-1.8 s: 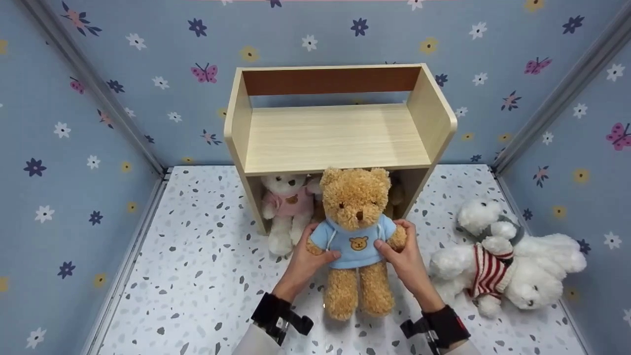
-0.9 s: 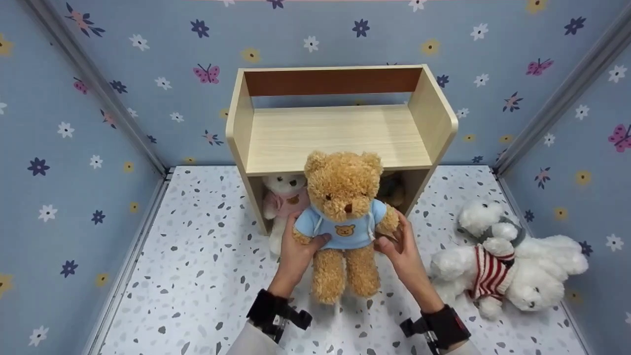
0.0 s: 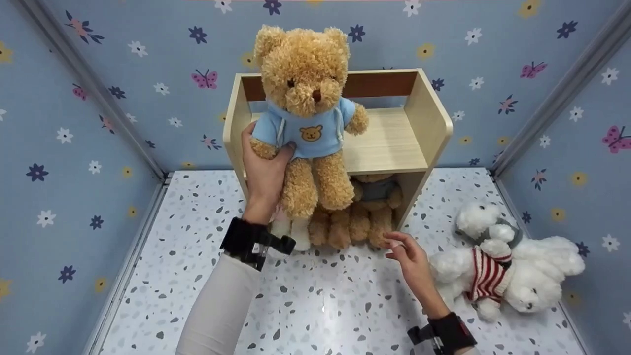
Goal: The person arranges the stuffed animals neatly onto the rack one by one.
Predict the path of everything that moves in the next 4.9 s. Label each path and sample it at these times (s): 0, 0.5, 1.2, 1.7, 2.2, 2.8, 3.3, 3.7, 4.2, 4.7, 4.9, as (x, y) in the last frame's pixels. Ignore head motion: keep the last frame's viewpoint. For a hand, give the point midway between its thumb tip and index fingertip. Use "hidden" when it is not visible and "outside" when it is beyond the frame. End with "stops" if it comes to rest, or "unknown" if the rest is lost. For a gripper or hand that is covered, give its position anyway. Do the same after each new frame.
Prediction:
brown teddy bear in light blue hoodie: (309, 127) (298, 102) (296, 101) (289, 101) stops
left hand: (271, 128) (261, 108) (257, 110) (263, 125) (261, 123) (277, 138) (269, 173) (255, 209) (253, 229) stops
right hand: (382, 233) (380, 236) (379, 238) (379, 239) (385, 237) (399, 234) (412, 234) (427, 232) (459, 230) (465, 246) (461, 251)

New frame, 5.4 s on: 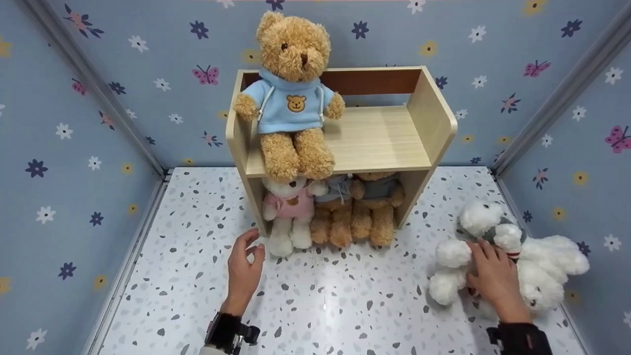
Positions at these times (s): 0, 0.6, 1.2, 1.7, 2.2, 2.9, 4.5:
white teddy bear in red striped sweater: (490, 270) (488, 270) (453, 258) (410, 256) (382, 259) (371, 265) (368, 254)
left hand: (252, 232) (255, 235) (280, 235) (324, 246) (344, 241) (342, 248) (323, 242)
right hand: (460, 253) (457, 253) (424, 244) (390, 253) (365, 265) (370, 263) (376, 237)

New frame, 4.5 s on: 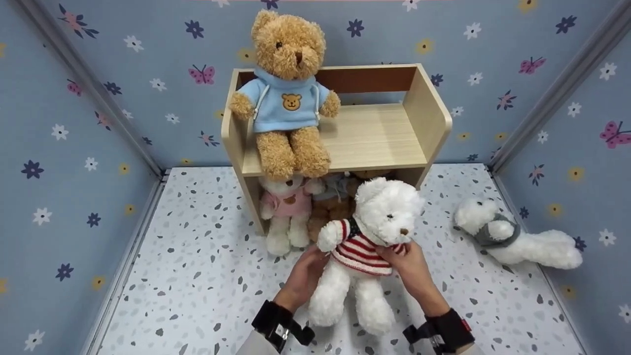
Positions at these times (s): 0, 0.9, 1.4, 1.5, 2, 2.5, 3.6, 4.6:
white teddy bear in red striped sweater: (365, 251) (365, 244) (370, 216) (374, 200) (378, 145) (361, 112) (340, 104) (342, 104)
left hand: (320, 241) (337, 226) (344, 205) (347, 193) (326, 196) (299, 223) (295, 227) (296, 229)
right hand: (373, 234) (378, 223) (385, 203) (389, 190) (394, 135) (380, 102) (361, 94) (377, 101)

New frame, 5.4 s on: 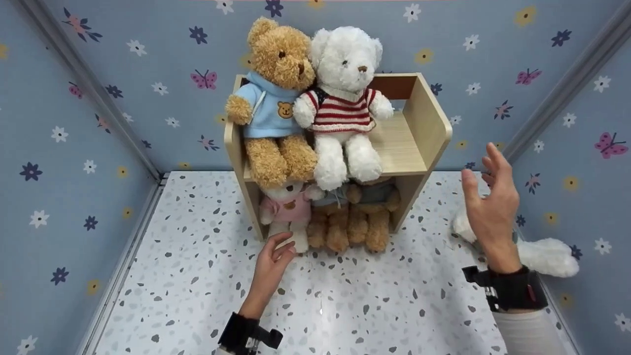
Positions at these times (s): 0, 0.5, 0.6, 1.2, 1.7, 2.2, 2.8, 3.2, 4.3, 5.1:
white teddy bear in gray-green shirt: (515, 248) (515, 248) (515, 248) (505, 244) (505, 249) (516, 251) (507, 243) (485, 247) (407, 253) (366, 267)
left hand: (286, 236) (281, 238) (280, 239) (281, 240) (287, 243) (285, 242) (291, 241) (300, 240) (341, 244) (324, 237)
right hand: (470, 155) (501, 182) (499, 190) (483, 227) (482, 241) (508, 245) (499, 237) (478, 240) (394, 260) (374, 266)

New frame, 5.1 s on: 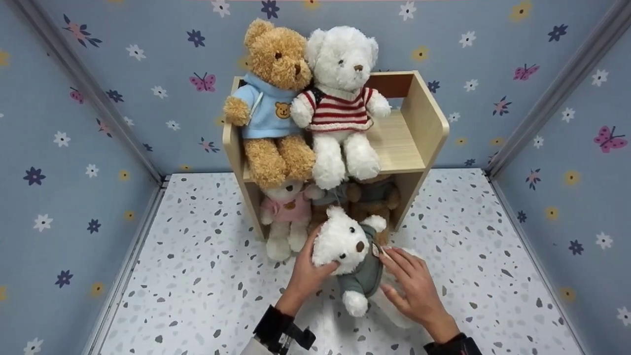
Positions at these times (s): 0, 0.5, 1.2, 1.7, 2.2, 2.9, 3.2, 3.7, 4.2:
white teddy bear in gray-green shirt: (365, 264) (361, 276) (365, 269) (365, 259) (369, 257) (441, 168) (448, 108) (410, 93) (400, 98)
left hand: (324, 236) (326, 237) (322, 231) (333, 243) (337, 241) (317, 240) (315, 242) stops
right hand: (374, 263) (370, 258) (372, 250) (372, 247) (371, 248) (437, 164) (444, 109) (416, 92) (412, 101)

